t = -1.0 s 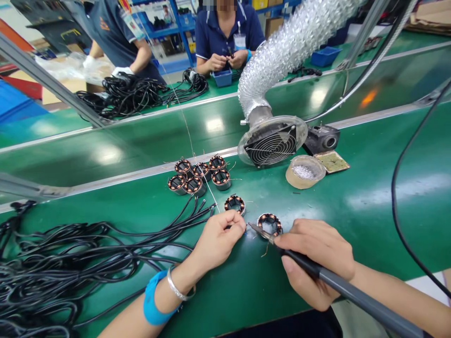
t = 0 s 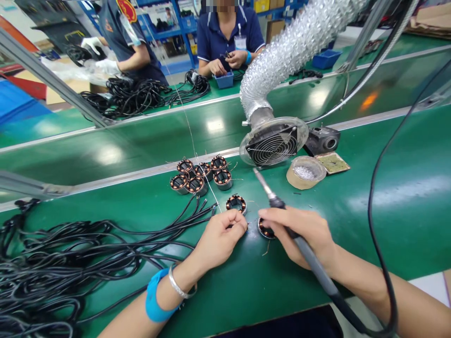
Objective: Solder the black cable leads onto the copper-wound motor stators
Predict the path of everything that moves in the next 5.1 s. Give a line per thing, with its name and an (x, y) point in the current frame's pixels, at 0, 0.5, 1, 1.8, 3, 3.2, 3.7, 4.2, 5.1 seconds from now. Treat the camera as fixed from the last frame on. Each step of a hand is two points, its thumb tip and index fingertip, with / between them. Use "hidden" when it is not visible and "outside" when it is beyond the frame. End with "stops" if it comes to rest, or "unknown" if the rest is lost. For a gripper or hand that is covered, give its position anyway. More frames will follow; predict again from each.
soldering iron: (297, 239) (281, 247) (283, 233) (355, 241) (355, 277) (354, 275) (292, 249) (295, 262) (294, 247)
black power cable: (186, 245) (184, 245) (189, 247) (194, 248) stops
left hand: (247, 224)/(242, 234) (252, 226)/(243, 237) (251, 228)/(242, 237) (253, 228)/(246, 236) (255, 229)/(247, 238) (255, 228)/(247, 238) (256, 230)/(246, 243) (259, 234)/(249, 246) (259, 226)/(247, 238)
right hand: (272, 222)/(259, 216) (261, 231)/(248, 233) (262, 231)/(256, 219) (308, 236)/(296, 229) (312, 257)/(293, 248) (311, 258)/(293, 247) (267, 232)/(257, 233) (270, 241)/(258, 243) (270, 230)/(263, 229)

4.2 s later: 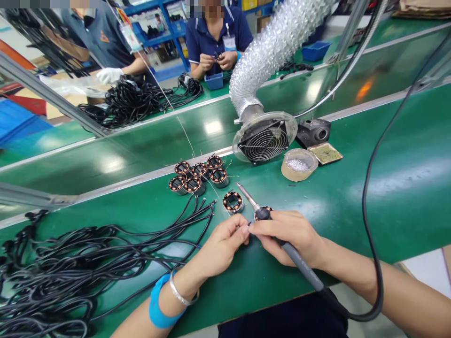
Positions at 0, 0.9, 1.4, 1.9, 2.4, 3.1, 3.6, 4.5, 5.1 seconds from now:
soldering iron: (288, 248) (287, 235) (348, 242) (342, 235) (338, 268) (338, 197) (305, 219) (280, 224) (274, 242)
black power cable: (193, 244) (195, 243) (196, 244) (197, 243) (198, 243) (197, 244) (197, 244) (191, 237) (193, 273)
left hand: (254, 225)/(247, 238) (254, 218)/(244, 231) (252, 220)/(244, 232) (250, 220)/(243, 233) (250, 222)/(243, 235) (251, 222)/(243, 235) (251, 220)/(248, 232) (248, 218)/(245, 225) (255, 248)/(256, 244)
right hand: (264, 230)/(252, 233) (265, 221)/(257, 220) (304, 234)/(288, 223) (299, 231)/(287, 225) (298, 252)/(280, 243) (315, 184)/(314, 169) (278, 213)/(279, 207) (259, 219)/(253, 215) (259, 235)/(254, 236)

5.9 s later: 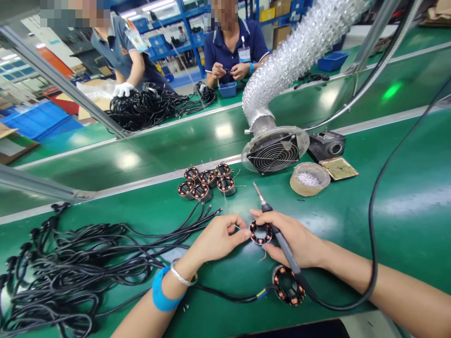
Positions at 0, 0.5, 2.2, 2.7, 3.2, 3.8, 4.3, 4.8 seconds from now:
soldering iron: (280, 238) (283, 241) hidden (289, 238) (307, 229) (295, 251) (283, 249) (280, 237)
copper-wound motor stator: (261, 231) (264, 233) hidden (269, 233) (265, 234) (271, 238) stops
black power cable: hidden hidden (185, 278) (202, 289) (247, 232) (242, 243) (246, 230) (249, 228)
left hand: (251, 232)/(247, 235) (254, 216)/(249, 235) (171, 283)/(181, 273) (193, 283)/(199, 285) (245, 235)/(243, 241) (239, 223)/(250, 227) (247, 224)/(246, 233) (248, 223)/(247, 233)

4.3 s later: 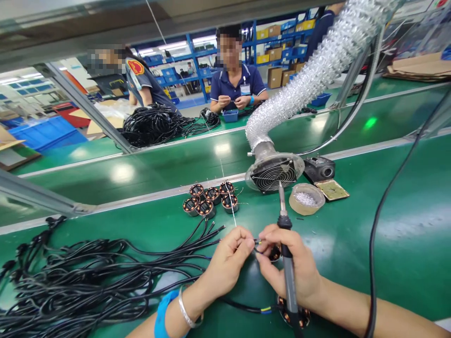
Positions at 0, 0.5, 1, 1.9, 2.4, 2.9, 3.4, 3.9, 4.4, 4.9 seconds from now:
soldering iron: (288, 263) (285, 252) (277, 269) (284, 248) (329, 238) (323, 240) (315, 271) (318, 268) (311, 294) (318, 285)
copper-wound motor stator: (273, 252) (275, 251) (273, 249) (268, 244) stops
right hand: (265, 254)/(268, 238) (261, 248)/(262, 233) (258, 249)/(248, 249) (266, 233)/(255, 227) (294, 231)/(285, 229) (287, 235)/(280, 233) (286, 256)/(272, 250) (288, 255)/(275, 250) (284, 270)/(269, 263) (288, 265)/(274, 257)

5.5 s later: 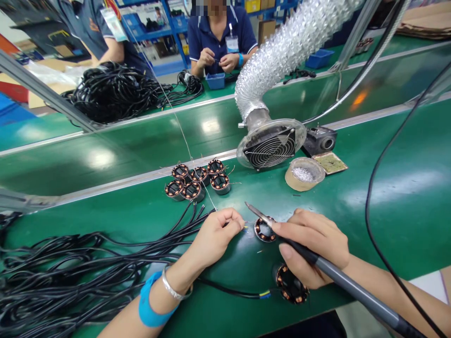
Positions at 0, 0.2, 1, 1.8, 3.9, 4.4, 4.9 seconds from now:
soldering iron: (324, 266) (302, 239) (292, 244) (328, 252) (328, 248) (313, 251) (298, 254)
left hand: (243, 223)/(241, 230) (248, 226)/(242, 236) stops
right hand: (285, 240)/(272, 229) (270, 221)/(258, 211) (261, 230)/(253, 228) (288, 234)/(273, 219) (291, 225)/(277, 206) unknown

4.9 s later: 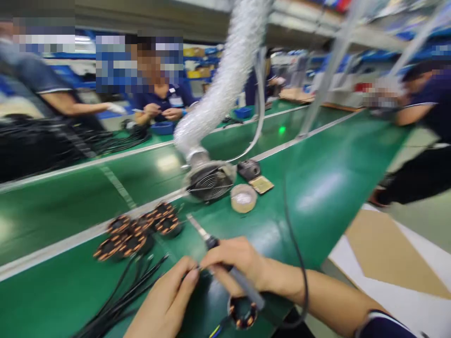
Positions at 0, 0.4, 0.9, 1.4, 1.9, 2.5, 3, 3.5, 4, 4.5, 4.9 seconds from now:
soldering iron: (236, 275) (229, 291) (239, 280) (232, 276) (235, 278) (263, 240) (264, 257) (267, 276) (266, 275) (267, 277) (271, 243)
black power cable: hidden (197, 274) (195, 272) (194, 271) (192, 276) (188, 279) stops
right hand: (208, 272)/(197, 273) (210, 277)/(194, 286) (217, 282)/(208, 278) (213, 268)/(200, 265) (213, 268)/(203, 267) (238, 251)/(230, 251) (237, 266)/(227, 266) (242, 277)/(226, 277) (241, 277)/(227, 280) (241, 279)/(226, 280) (250, 237)/(241, 228)

